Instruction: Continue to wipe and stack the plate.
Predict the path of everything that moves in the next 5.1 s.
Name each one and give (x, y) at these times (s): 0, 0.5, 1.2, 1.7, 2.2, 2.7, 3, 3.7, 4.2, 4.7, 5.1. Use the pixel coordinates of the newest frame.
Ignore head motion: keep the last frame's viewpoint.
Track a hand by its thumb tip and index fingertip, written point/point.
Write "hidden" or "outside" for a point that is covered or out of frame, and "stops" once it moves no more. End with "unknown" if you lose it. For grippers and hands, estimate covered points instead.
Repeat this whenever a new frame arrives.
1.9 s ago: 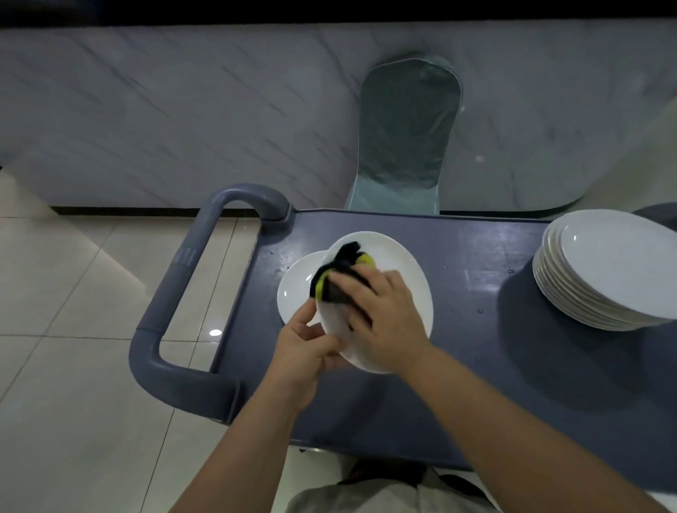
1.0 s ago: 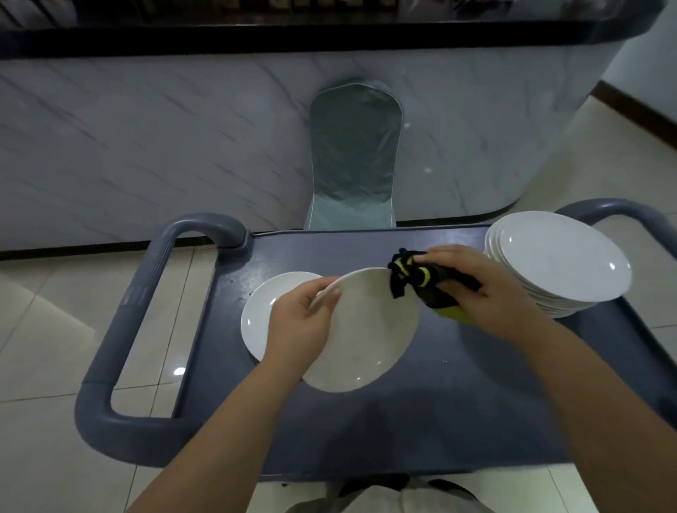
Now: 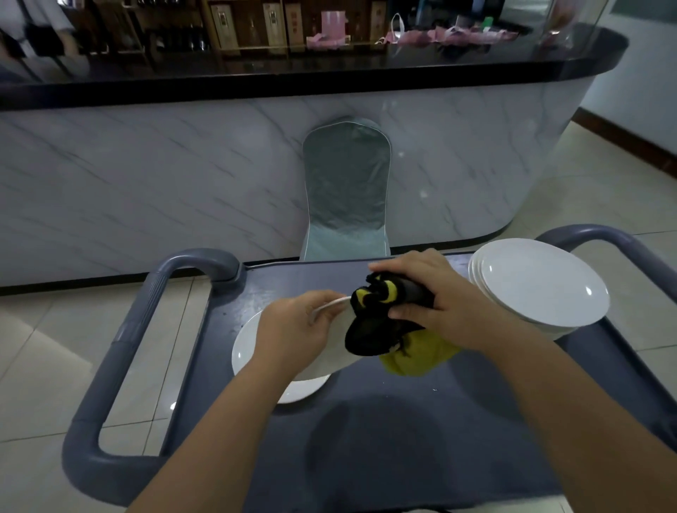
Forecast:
white plate: (349, 333) (359, 340) (366, 308) (376, 346) (374, 335) (374, 359) (374, 378) (359, 395) (355, 341) (356, 390) (358, 380)
black and yellow cloth: (395, 323) (399, 329) (402, 337) (416, 343) (408, 325) (411, 366) (404, 365) (380, 379) (393, 366) (384, 371) (385, 364)
left hand: (334, 303)/(344, 296) (345, 292)/(358, 294) (303, 287)/(317, 298) (378, 288)/(369, 305) (354, 276)/(359, 286) (333, 307)/(338, 310) (375, 329)/(366, 340) (350, 349)/(349, 356) (274, 326)/(283, 329) (355, 335)/(354, 335) (345, 329)/(355, 330)
right hand: (386, 309)/(370, 266) (383, 321)/(394, 298) (407, 312)/(409, 303) (403, 329)/(409, 312) (394, 311)/(403, 292) (409, 344)/(416, 333) (387, 358)/(394, 337) (360, 377)/(367, 358) (396, 339)/(399, 325) (370, 363)/(373, 341) (370, 357)/(376, 329)

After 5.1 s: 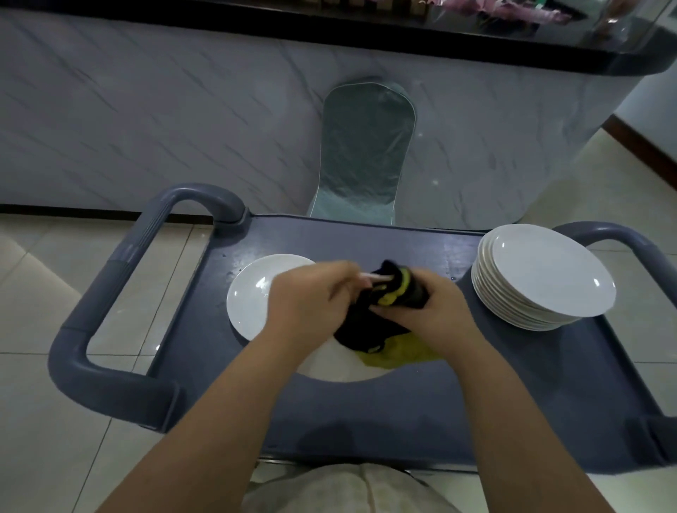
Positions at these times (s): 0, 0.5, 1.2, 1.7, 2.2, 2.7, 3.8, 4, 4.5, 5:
white plate: (358, 328) (373, 299) (369, 322) (399, 285) (372, 286) (357, 278) (385, 307) (412, 322) (461, 298) (451, 258)
black and yellow cloth: (387, 317) (413, 326) (397, 318) (424, 318) (404, 321) (353, 259) (378, 313) (437, 288) (463, 255) (447, 283)
left hand: (352, 276)/(363, 279) (322, 241)/(320, 235) (382, 279)/(369, 287) (327, 279)/(333, 288) (353, 280)/(357, 280) (333, 291)/(334, 268) (360, 326)/(359, 294) (396, 344)/(388, 312) (457, 317)/(440, 290) (445, 293)/(419, 261)
right hand: (372, 309)/(384, 281) (409, 306)/(417, 292) (378, 312)/(387, 289) (430, 292)/(443, 284) (404, 319)/(397, 292) (349, 276)/(350, 235) (378, 335)/(379, 301) (435, 299)/(439, 276) (464, 268)/(464, 243) (454, 307)/(446, 272)

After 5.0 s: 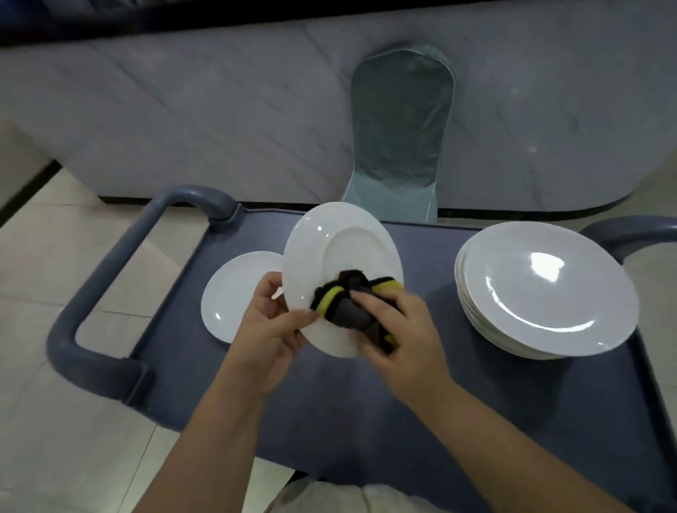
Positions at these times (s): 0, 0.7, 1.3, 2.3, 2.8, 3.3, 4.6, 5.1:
white plate: (343, 279) (377, 316) (380, 312) (299, 261) (275, 273) (267, 255) (268, 269) (290, 243)
black and yellow cloth: (357, 304) (364, 254) (365, 224) (366, 279) (319, 225) (280, 254) (284, 196) (337, 280)
left hand: (322, 320)/(303, 282) (364, 339)/(349, 298) (356, 333)/(340, 299) (273, 283)/(264, 260) (250, 291)/(243, 261) (253, 274)/(240, 247) (239, 278)/(241, 250) (270, 260)/(264, 235)
right hand: (361, 330)/(356, 291) (369, 275)/(367, 235) (366, 237)/(364, 209) (362, 296)/(368, 263) (319, 238)/(322, 209) (283, 275)/(287, 243) (285, 209)/(283, 181) (334, 297)/(339, 263)

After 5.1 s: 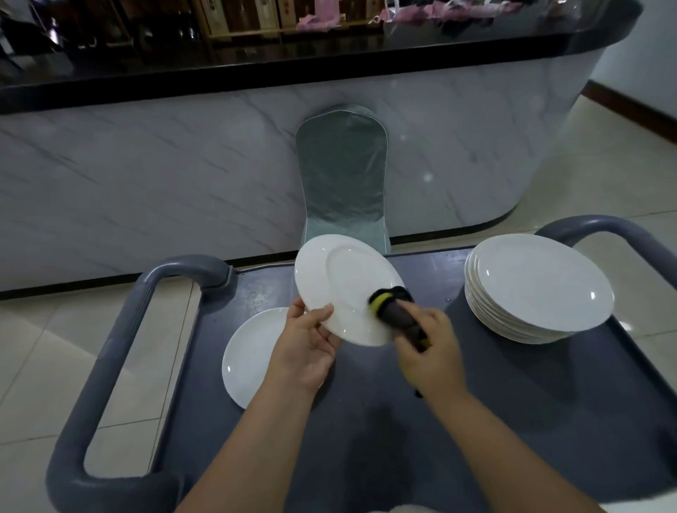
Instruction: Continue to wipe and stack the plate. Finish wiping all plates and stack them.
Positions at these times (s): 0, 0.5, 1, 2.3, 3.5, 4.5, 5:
white plate: (350, 290) (376, 309) (384, 300) (426, 306) (530, 275) (541, 278) (541, 278)
black and yellow cloth: (398, 314) (400, 268) (392, 310) (435, 292) (654, 351) (328, 341) (347, 340)
left hand: (335, 310)/(321, 287) (361, 333)/(344, 302) (365, 322)/(353, 289) (407, 324)/(393, 296) (525, 321)/(566, 308) (238, 395)/(227, 391) (240, 376)/(237, 377)
right hand: (399, 331)/(396, 298) (399, 285)/(402, 256) (396, 335)/(390, 297) (437, 313)/(438, 277) (655, 358)/(659, 334) (334, 352)/(330, 328) (350, 348)/(351, 327)

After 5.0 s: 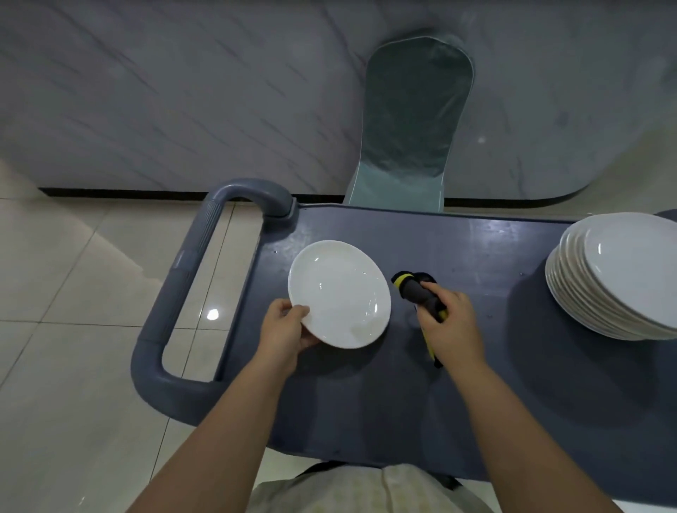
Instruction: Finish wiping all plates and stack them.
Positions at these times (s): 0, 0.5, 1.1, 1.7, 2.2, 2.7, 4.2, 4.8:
white plate: (340, 294) (334, 271) (455, 322) (494, 302) (520, 318) (520, 309) (502, 331) (508, 296)
black and yellow cloth: (419, 296) (441, 285) (432, 331) (504, 318) (524, 263) (503, 274) (541, 326) (563, 301)
left hand: (305, 310)/(302, 310) (321, 266)/(308, 249) (437, 371)/(417, 321) (490, 366)/(467, 302) (517, 376)/(497, 311) (510, 357)/(499, 299) (519, 290)/(504, 302) (450, 276)/(466, 285)
right hand: (422, 304)/(425, 284) (444, 297)/(444, 273) (437, 352)/(426, 311) (519, 346)/(507, 309) (537, 290)/(526, 254) (514, 306)/(501, 262) (522, 314)/(547, 299) (570, 259)/(570, 255)

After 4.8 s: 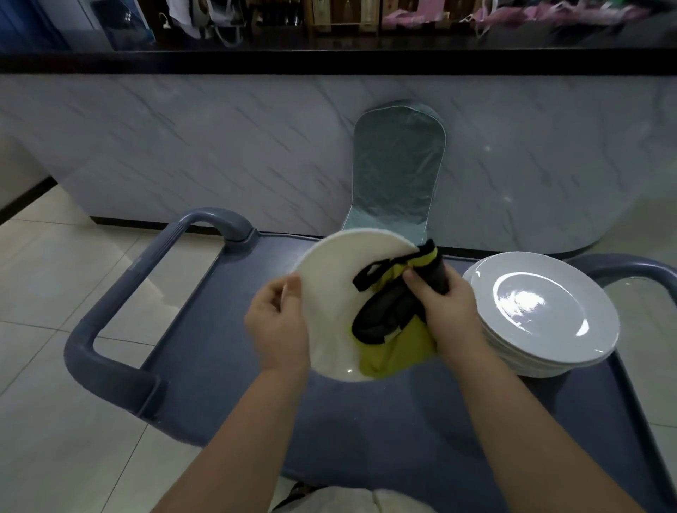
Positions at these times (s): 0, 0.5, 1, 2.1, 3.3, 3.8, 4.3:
white plate: (360, 305) (367, 307) (366, 311) (374, 304) (363, 304) (301, 281) (348, 310)
black and yellow cloth: (398, 310) (396, 298) (395, 313) (403, 300) (388, 318) (426, 291) (365, 294)
left hand: (291, 277)/(300, 284) (349, 254)/(337, 269) (364, 265)/(343, 279) (374, 246)/(358, 259) (338, 280)/(352, 300) (289, 298)/(288, 283) (325, 323)/(316, 308)
right hand: (400, 273)/(408, 271) (387, 276)/(404, 270) (393, 298)/(405, 289) (393, 278)/(409, 275) (399, 324)/(396, 310) (428, 257)/(434, 260) (371, 325)/(363, 289)

